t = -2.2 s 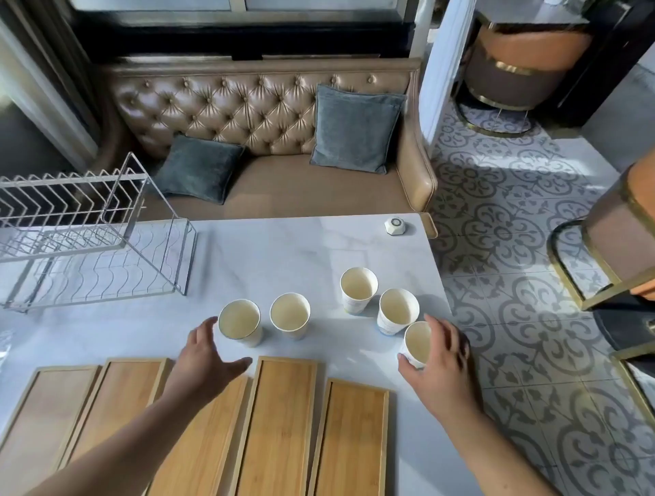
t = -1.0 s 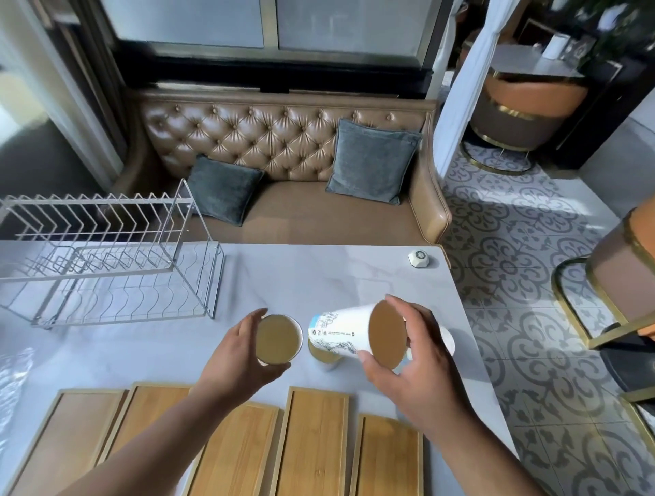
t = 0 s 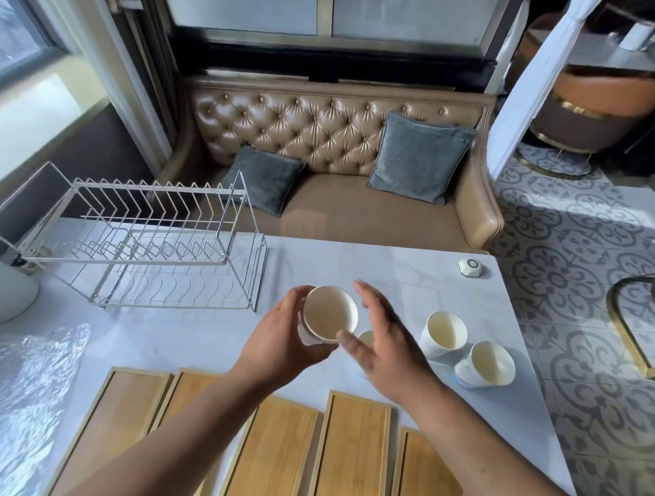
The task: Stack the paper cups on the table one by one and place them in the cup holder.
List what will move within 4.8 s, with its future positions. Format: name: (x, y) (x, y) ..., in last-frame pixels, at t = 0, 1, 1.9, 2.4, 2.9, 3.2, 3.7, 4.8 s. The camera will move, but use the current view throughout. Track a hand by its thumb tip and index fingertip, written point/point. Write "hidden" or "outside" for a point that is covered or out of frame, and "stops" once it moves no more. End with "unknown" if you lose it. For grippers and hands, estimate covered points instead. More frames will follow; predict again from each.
white paper cup: (310, 329) (315, 332) (379, 334) (376, 322) (370, 317) (362, 318) (357, 320) (391, 317)
white paper cup: (365, 341) (392, 298) (401, 319) (387, 307) (380, 305) (373, 303) (364, 302) hidden
white paper cup: (443, 334) (443, 334) (443, 334) (440, 333) (436, 331) (442, 290) (451, 284) (439, 305)
left hand: (334, 347)/(315, 293) (334, 350)/(319, 300) (400, 356)/(397, 292) (400, 339)/(390, 288) (392, 333)/(382, 284) (385, 332)/(376, 284) (379, 335)/(372, 285) (416, 337)/(410, 270)
right hand: (340, 330)/(355, 283) (400, 323)/(424, 265) (396, 349)/(417, 282) (431, 301)/(435, 277) (430, 334)/(444, 301) (438, 299)/(460, 262) (476, 307)/(500, 246) (426, 335)/(449, 265)

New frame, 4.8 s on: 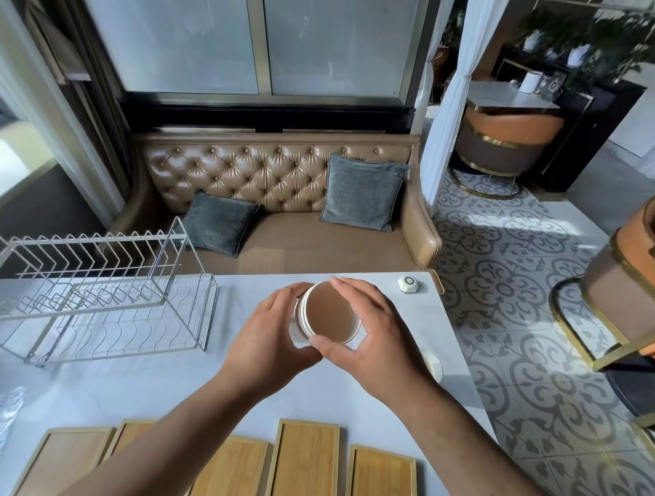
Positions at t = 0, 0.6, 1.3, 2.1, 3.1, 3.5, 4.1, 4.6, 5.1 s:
white paper cup: (299, 329) (301, 335) (304, 346) (295, 337) (304, 332) (297, 336) (206, 342) (135, 291) (154, 261)
white paper cup: (331, 312) (330, 315) (336, 327) (315, 319) hidden hidden hidden hidden hidden
white paper cup: (431, 367) (431, 367) (415, 360) (373, 299) (334, 314) (320, 317) (166, 308) (37, 244) (79, 220)
left hand: (321, 344)/(311, 286) (328, 347)/(317, 295) (333, 357)/(324, 309) (317, 347)/(303, 298) (323, 349)/(314, 291) (311, 351)/(302, 295) (190, 347)/(176, 298) (79, 285)/(63, 238) (106, 274)/(98, 263)
right hand: (316, 338)/(334, 277) (378, 323)/(396, 291) (404, 365)/(422, 332) (390, 323)/(410, 267) (326, 341)/(348, 279) (308, 346)/(332, 283) (154, 341)/(183, 269) (36, 278)/(73, 210) (79, 245)/(103, 195)

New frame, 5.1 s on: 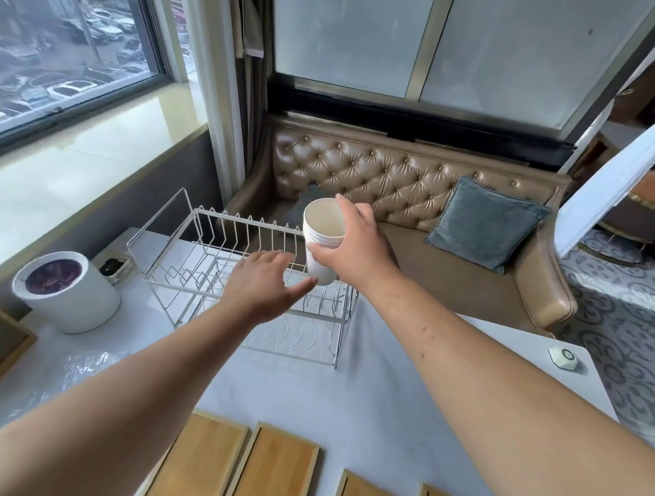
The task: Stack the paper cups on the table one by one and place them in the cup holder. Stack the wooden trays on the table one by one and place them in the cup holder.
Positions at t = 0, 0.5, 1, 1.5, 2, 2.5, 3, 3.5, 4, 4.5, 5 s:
white paper cup: (325, 222) (321, 235) (325, 235) (331, 237) hidden hidden hidden hidden hidden hidden hidden
wooden tray: outside outside outside outside outside outside outside (501, 437) (487, 432) (499, 436) (499, 436)
wooden tray: (435, 491) (435, 491) (435, 491) (435, 491) (435, 491) (435, 491) (435, 491) (435, 491) (435, 491) outside outside
left hand: (313, 279)/(292, 259) (307, 289)/(287, 275) (307, 289)/(287, 272) (354, 401)/(336, 349) outside/(521, 482) outside (512, 446)/(502, 449) (432, 409)/(428, 406) (418, 406)/(408, 404) outside/(465, 495) outside
right hand: (309, 246)/(337, 195) (308, 258)/(334, 212) (321, 264)/(347, 213) (419, 423)/(440, 361) outside outside outside (566, 473)/(564, 461) (541, 461)/(541, 451) outside outside

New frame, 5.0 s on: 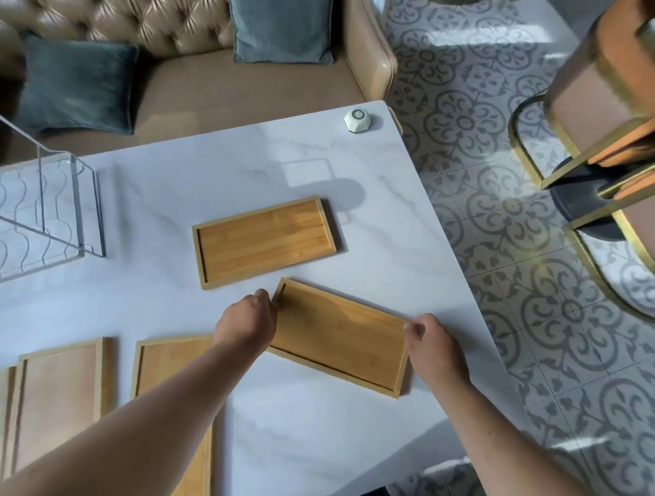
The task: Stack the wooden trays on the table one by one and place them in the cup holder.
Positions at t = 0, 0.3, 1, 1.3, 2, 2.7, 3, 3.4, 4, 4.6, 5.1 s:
wooden tray: (338, 336) (339, 330) (268, 247) (258, 237) (259, 238) (261, 239) (261, 239) (261, 239) (261, 239) hidden hidden
wooden tray: (172, 394) (172, 394) (172, 394) (172, 394) (172, 394) (142, 434) (162, 445) (245, 359) (254, 332) (252, 230) (255, 232)
left hand: (268, 298)/(263, 309) (267, 304)/(261, 313) (187, 254)/(190, 260) (183, 245)/(185, 251) (187, 249)/(195, 265) (193, 330)/(164, 312) (186, 345)/(168, 346) (180, 344)/(176, 360) (182, 341)/(184, 324) (181, 245)/(182, 234) (198, 248)/(207, 251)
right hand: (409, 323)/(413, 325) (406, 329)/(401, 332) (335, 219)/(333, 209) (322, 209)/(319, 202) (323, 212)/(321, 220) (315, 283)/(345, 253) (316, 323)/(333, 291) (333, 332)/(344, 315) (341, 316)/(344, 325) (329, 217)/(329, 221) (321, 216)/(320, 220)

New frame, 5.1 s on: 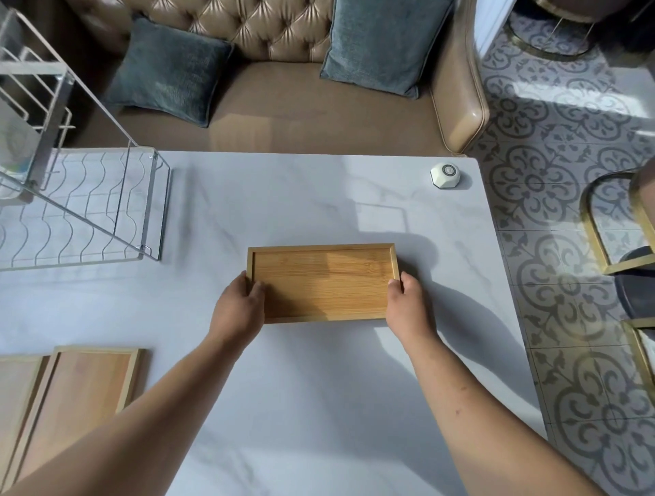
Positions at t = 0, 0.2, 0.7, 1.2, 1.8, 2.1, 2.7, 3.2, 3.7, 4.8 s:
wooden tray: (80, 407) (80, 407) (80, 407) (104, 407) (154, 389) (156, 386) (181, 381) (306, 298) (322, 282) (326, 281)
left hand: (258, 282)/(265, 286) (257, 285)/(268, 279) (241, 305)/(219, 281) (107, 425)/(77, 402) (87, 465)/(25, 440) (82, 457)/outside (58, 438)/(43, 414) (203, 306)/(208, 303) (235, 276)/(237, 274) (247, 283)/(237, 273)
right hand: (394, 279)/(389, 280) (394, 282)/(385, 289) (369, 294)/(382, 263) (140, 403)/(137, 342) (159, 396)/(167, 351) (166, 395)/(182, 344) (227, 360)/(242, 330) (385, 291)/(384, 278) (397, 274)/(394, 266) (385, 276)/(395, 276)

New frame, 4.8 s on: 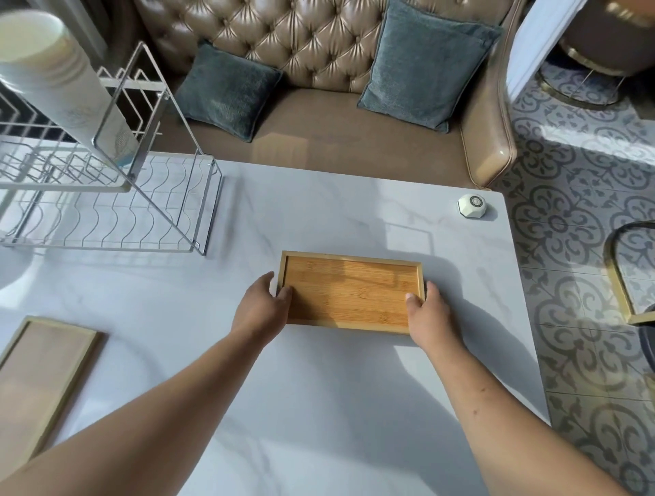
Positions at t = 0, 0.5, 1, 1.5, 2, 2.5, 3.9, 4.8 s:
wooden tray: (350, 292) (368, 286) (368, 286) (368, 286) (368, 286) (368, 286) hidden hidden
wooden tray: (39, 391) (39, 391) (39, 391) (30, 415) (117, 394) (171, 353) (348, 295) (349, 295)
left hand: (284, 284)/(274, 275) (179, 354)/(147, 330) outside outside (12, 466)/outside (33, 385)/(37, 372) (272, 272)/(275, 277) (279, 274)/(289, 281)
right hand: (410, 292)/(419, 293) (243, 348)/(262, 291) (49, 396)/(67, 333) (29, 413)/(37, 352) (118, 382)/(159, 335) (235, 334)/(243, 324) (427, 297)/(422, 295) (426, 293)/(408, 306)

